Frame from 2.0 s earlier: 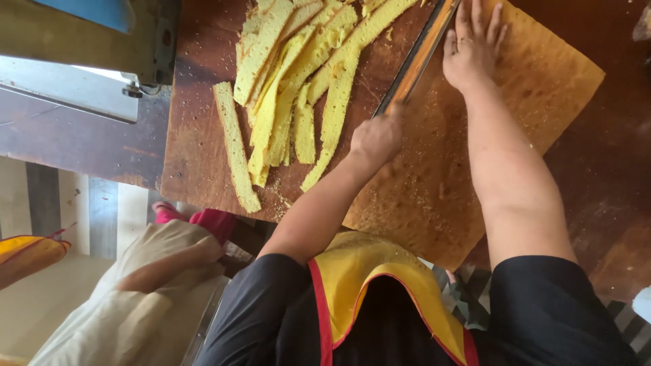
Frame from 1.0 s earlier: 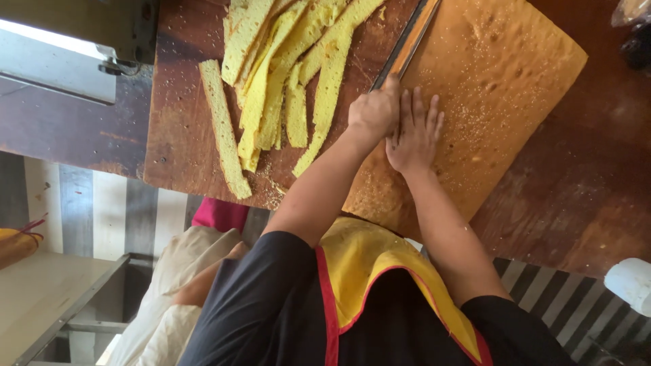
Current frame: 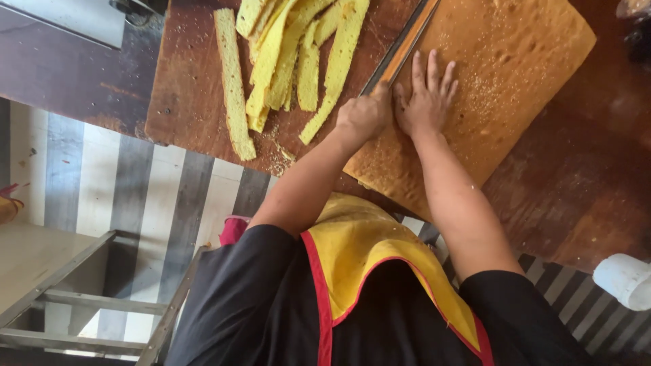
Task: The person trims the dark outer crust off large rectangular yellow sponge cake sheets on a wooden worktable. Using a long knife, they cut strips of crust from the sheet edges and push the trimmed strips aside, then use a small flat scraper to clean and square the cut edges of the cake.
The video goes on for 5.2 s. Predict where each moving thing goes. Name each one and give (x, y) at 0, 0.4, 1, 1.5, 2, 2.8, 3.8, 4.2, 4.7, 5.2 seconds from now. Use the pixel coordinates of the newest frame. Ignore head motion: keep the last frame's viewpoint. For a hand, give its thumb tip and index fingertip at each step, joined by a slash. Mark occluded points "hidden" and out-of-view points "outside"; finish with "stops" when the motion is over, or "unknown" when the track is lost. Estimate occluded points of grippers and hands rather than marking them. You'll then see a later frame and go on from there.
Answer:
large rectangular sponge cake sheet: (470, 81) (470, 81) (470, 81) (470, 81) (470, 81) (470, 81) (447, 98) (449, 100) (456, 110) (456, 110)
long knife with dark handle: (409, 56) (397, 74) (380, 100) (370, 117) (356, 130) (342, 139) (369, 98) (370, 94) (370, 90) (362, 84)
left hand: (378, 107)/(379, 78) (365, 126)/(368, 97) (347, 151)/(353, 120) (344, 167)/(340, 138) (329, 180)/(327, 149) (308, 190)/(304, 161) (332, 174)/(338, 167) (337, 165)/(344, 159) (331, 149)/(339, 140) (332, 140)/(337, 131)
right hand: (397, 85)/(418, 53) (396, 83)/(416, 53) (398, 83)/(416, 54) (398, 85)/(415, 56) (397, 85)/(416, 58) (398, 81)/(418, 53) (455, 211)/(479, 212) (457, 200)/(449, 192) (473, 214)/(469, 198) (486, 212)/(474, 186)

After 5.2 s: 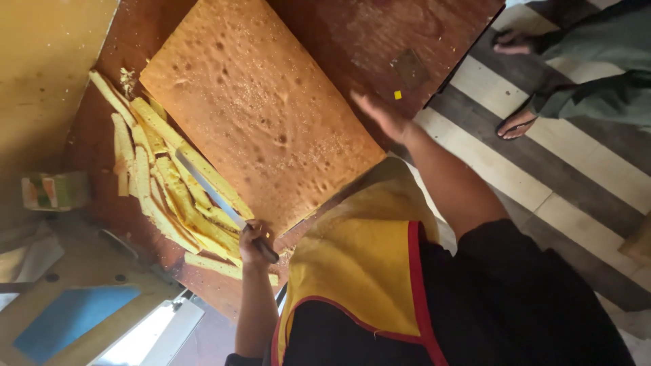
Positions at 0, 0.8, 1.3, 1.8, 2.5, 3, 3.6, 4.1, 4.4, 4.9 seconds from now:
large rectangular sponge cake sheet: (261, 112) (269, 94) (262, 75) (264, 96) (267, 82) (278, 85) stops
long knife with dark handle: (219, 201) (221, 178) (132, 192) (215, 196) (199, 219) (196, 198) (200, 193) (199, 189) (200, 192) (195, 193)
left hand: (258, 232)/(255, 223) (257, 208)/(255, 203) (218, 196)/(212, 189) (274, 212)/(269, 203) (239, 225)/(231, 228) (239, 222)/(219, 214) (238, 218)/(221, 210) (237, 213)/(217, 206) (243, 219)/(218, 213) (235, 219)/(216, 210)
right hand: (367, 98)/(350, 94) (367, 105)/(361, 100) (343, 129)/(346, 133) outside (291, 102)/(293, 64) (187, 181)/(173, 160) (184, 166)/(159, 146) (184, 168)/(165, 151) (241, 218)/(208, 189) (264, 222)/(225, 195)

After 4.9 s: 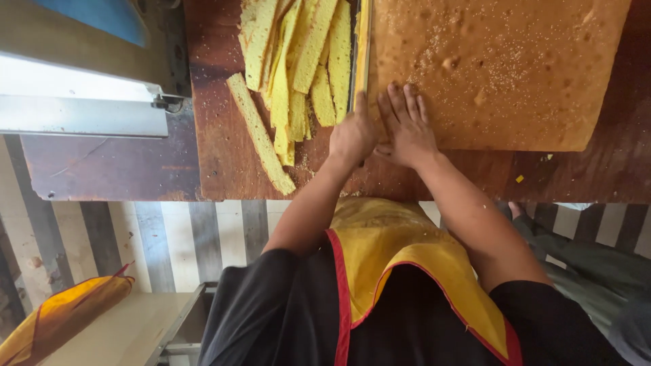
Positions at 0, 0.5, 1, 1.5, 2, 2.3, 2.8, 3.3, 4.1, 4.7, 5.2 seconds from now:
large rectangular sponge cake sheet: (490, 63) (490, 63) (490, 63) (490, 63) (490, 63) (490, 63) (490, 63) (491, 82) (498, 83) (503, 93) (507, 81)
long knife with dark handle: (366, 56) (365, 55) (363, 76) (362, 100) (358, 130) (353, 106) (338, 80) (360, 100) (387, 25) (329, 75) (334, 71)
left hand: (366, 120)/(354, 90) (364, 118)/(353, 86) (361, 137)/(351, 115) (365, 166)/(353, 136) (355, 195)/(336, 164) (359, 161)/(336, 137) (346, 148)/(332, 141) (365, 174)/(360, 178) (363, 89)/(365, 84) (332, 118)/(318, 111) outside/(357, 21)
right hand: (374, 149)/(382, 92) (373, 149)/(381, 91) (369, 150)/(374, 97) (368, 152)/(376, 95) (369, 150)/(376, 93) (367, 147)/(377, 94) (388, 152)/(388, 133) (516, 152)/(502, 142) (555, 132)/(538, 129) (562, 128)/(552, 119) (574, 117)/(544, 114)

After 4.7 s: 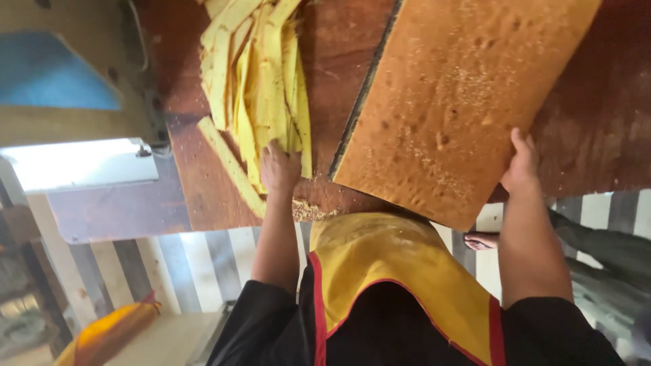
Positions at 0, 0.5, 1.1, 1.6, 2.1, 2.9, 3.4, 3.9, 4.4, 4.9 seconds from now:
large rectangular sponge cake sheet: (463, 97) (457, 82) (464, 101) (456, 112) (433, 94) (415, 74) stops
long knife with dark handle: (283, 107) (287, 103) (292, 99) (292, 99) (292, 99) (281, 96) (227, 59) (468, 53) (494, 53) (473, 55)
small dark flat scraper: hidden hidden hidden hidden hidden (525, 168) (511, 114) outside outside (470, 77)
pile of yellow cake strips: (254, 86) (242, 95) (256, 55) stops
left hand: (290, 147)/(276, 142) (279, 36)/(287, 61) (341, 29)/(342, 54) (322, 24)/(325, 50) (325, 134)/(327, 144) (286, 180)/(269, 177) (269, 167)/(264, 167) (444, 151)/(434, 108) (462, 145)/(454, 103) (437, 148)/(435, 105)
right hand: (517, 129)/(510, 119) (522, 118)/(500, 115) (529, 124)/(507, 131) (530, 123)/(515, 126) (519, 108)/(501, 124) (501, 163)/(534, 152) (496, 124)/(531, 99) outside outside (480, 92)/(484, 60)

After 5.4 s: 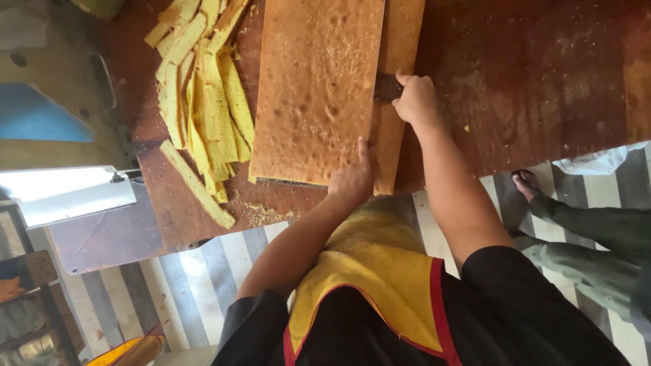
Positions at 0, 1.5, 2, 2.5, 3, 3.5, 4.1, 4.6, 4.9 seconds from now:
long knife with dark handle: (374, 86) (319, 58) (332, 0) (341, 18) (340, 32) (340, 33) (332, 91) (332, 93) (329, 97)
small dark flat scraper: (389, 88) (383, 38) outside outside (362, 24) (361, 26) (356, 89) (352, 112) (350, 125)
left hand: (364, 176)/(355, 135) (324, 148)/(314, 123) (325, 93)/(318, 64) (332, 109)/(326, 77) (328, 120)/(326, 86) (330, 118)/(329, 82) (325, 178)/(320, 141) stops
right hand: (394, 104)/(399, 69) (386, 61)/(392, 18) outside outside (373, 47)/(374, 15) (369, 48)/(371, 21) (362, 106)/(364, 84) (351, 135)/(361, 109) (363, 139)/(360, 117)

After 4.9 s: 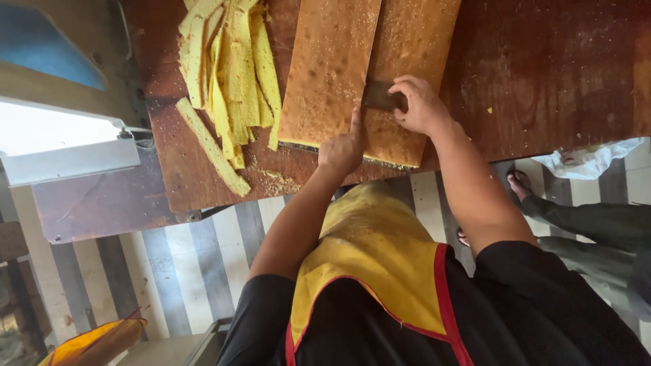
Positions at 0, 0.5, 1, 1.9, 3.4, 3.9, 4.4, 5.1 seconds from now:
long knife with dark handle: (369, 63) (368, 67) (359, 98) outside (330, 53) (329, 63) (322, 88) (306, 153)
small dark flat scraper: (384, 96) (382, 97) (382, 96) outside (358, 1) (343, 93) (341, 92) (457, 80)
left hand: (353, 144)/(351, 109) (354, 146)/(352, 109) (347, 182)/(341, 149) (329, 48)/(324, 23) (313, 126)/(314, 93) (315, 139)/(313, 107) (308, 164)/(309, 127) (306, 210)/(295, 189)
right hand: (394, 111)/(394, 88) (387, 115)/(388, 94) (391, 114)/(392, 92) outside (368, 24)/outside (351, 112)/(352, 87) (347, 111)/(350, 87) (451, 94)/(467, 79)

